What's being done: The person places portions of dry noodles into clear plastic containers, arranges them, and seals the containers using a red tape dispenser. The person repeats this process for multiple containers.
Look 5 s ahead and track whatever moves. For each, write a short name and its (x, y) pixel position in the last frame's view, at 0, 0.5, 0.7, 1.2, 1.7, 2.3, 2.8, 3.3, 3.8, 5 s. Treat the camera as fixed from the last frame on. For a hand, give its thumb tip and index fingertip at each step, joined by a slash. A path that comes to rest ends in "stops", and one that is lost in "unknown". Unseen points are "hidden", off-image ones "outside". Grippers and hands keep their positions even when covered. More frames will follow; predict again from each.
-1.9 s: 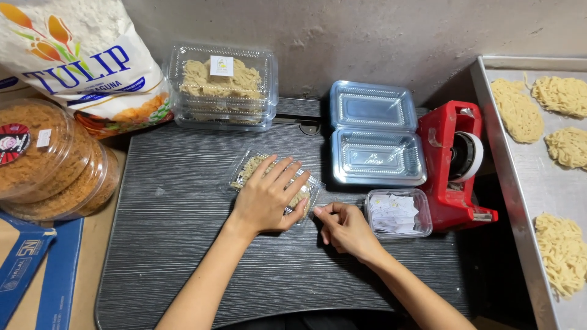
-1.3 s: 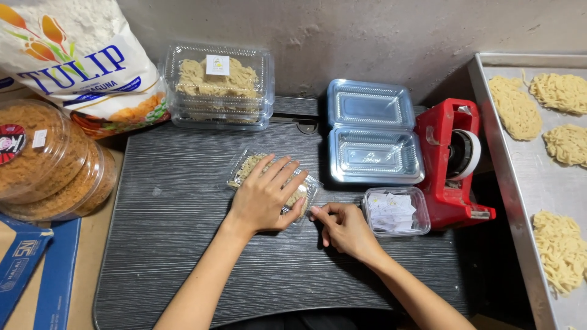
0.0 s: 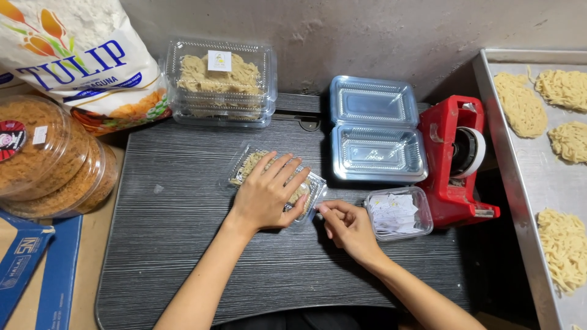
clear plastic container of noodles: (276, 182) (276, 181) (279, 182) (283, 185) (282, 189) (288, 194) (289, 193) (292, 193) stops
left hand: (307, 197)/(309, 170) (306, 196)/(309, 169) (312, 213)/(299, 168) (284, 195)/(269, 187) (281, 198)/(276, 184) (294, 210)/(282, 192) stops
right hand: (323, 208)/(315, 210) (319, 217)/(312, 214) (318, 230)/(319, 238) (498, 211)/(497, 204) (477, 203)/(487, 212) (488, 196)/(491, 199) (504, 204)/(515, 188) (499, 207)/(506, 196) (496, 219)/(502, 217) (481, 225)/(472, 221)

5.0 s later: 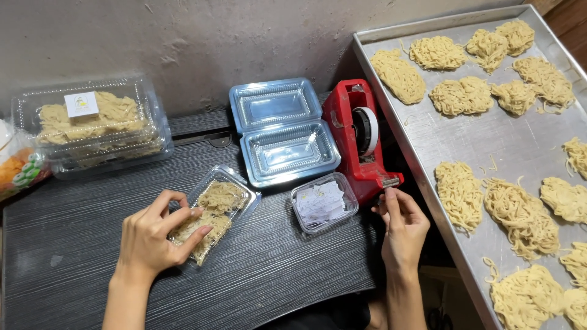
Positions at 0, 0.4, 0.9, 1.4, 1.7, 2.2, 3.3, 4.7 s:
clear plastic container of noodles: (213, 214) (214, 213) (214, 214) (209, 213) (209, 212) (209, 212) (207, 213) (198, 220)
left hand: (211, 229)/(200, 215) (212, 229)/(202, 213) (211, 228)/(201, 216) (213, 224)/(192, 218) (210, 221)/(193, 214) (208, 221)/(197, 207) (207, 221)/(194, 211) (174, 206)/(185, 220)
right hand: (391, 192)/(385, 190) (391, 189)/(389, 190) (395, 192)/(394, 191) (353, 230)/(350, 230) (255, 248)/(256, 256) (241, 229)/(245, 239) (240, 229)/(241, 237) (241, 209)/(235, 214)

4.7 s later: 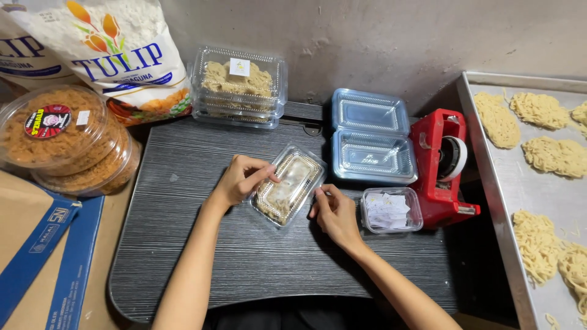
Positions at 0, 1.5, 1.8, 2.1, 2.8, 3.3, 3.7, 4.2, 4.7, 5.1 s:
left hand: (276, 168)/(276, 183) (282, 174)/(280, 188) (281, 173)/(280, 188) (281, 173)/(280, 187) (281, 171)/(279, 187) (285, 176)/(282, 168) (316, 211)/(314, 180) (324, 201)/(318, 170) stops
right hand: (320, 191)/(311, 195) (321, 200)/(315, 198) (320, 192)/(314, 194) (315, 195)/(311, 196) (304, 214)/(304, 224) (317, 196)/(318, 213) (328, 197)/(323, 186) (475, 208)/(476, 200) (459, 201)/(464, 209) (462, 199)/(465, 205)

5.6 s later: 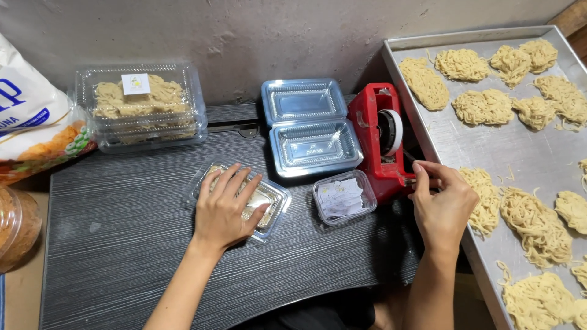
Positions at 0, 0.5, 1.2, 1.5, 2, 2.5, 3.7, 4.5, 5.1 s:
left hand: (268, 204)/(260, 178) (268, 202)/(260, 178) (267, 201)/(261, 177) (267, 201)/(261, 178) (267, 200)/(261, 179) (266, 200)/(261, 180) (265, 199)/(261, 179) (264, 197)/(261, 178) (259, 190)/(250, 173)
right hand: (419, 167)/(421, 162) (419, 171)/(434, 155) (417, 184)/(426, 185) (412, 187)/(419, 191) (410, 184)/(410, 188) (409, 185)/(411, 186) (410, 184)/(410, 187) (418, 200)/(414, 200) (292, 225)/(285, 227)

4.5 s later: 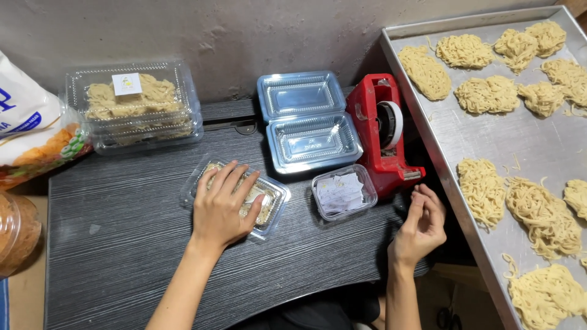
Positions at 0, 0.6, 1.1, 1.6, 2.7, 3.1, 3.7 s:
left hand: (262, 195)/(258, 175) (256, 188)/(247, 170) stops
right hand: (420, 193)/(416, 193) (291, 222)/(284, 224) (286, 208)/(275, 210) (284, 211)/(275, 210) (292, 223)/(275, 207) (287, 223)/(279, 204) (301, 214)/(280, 205)

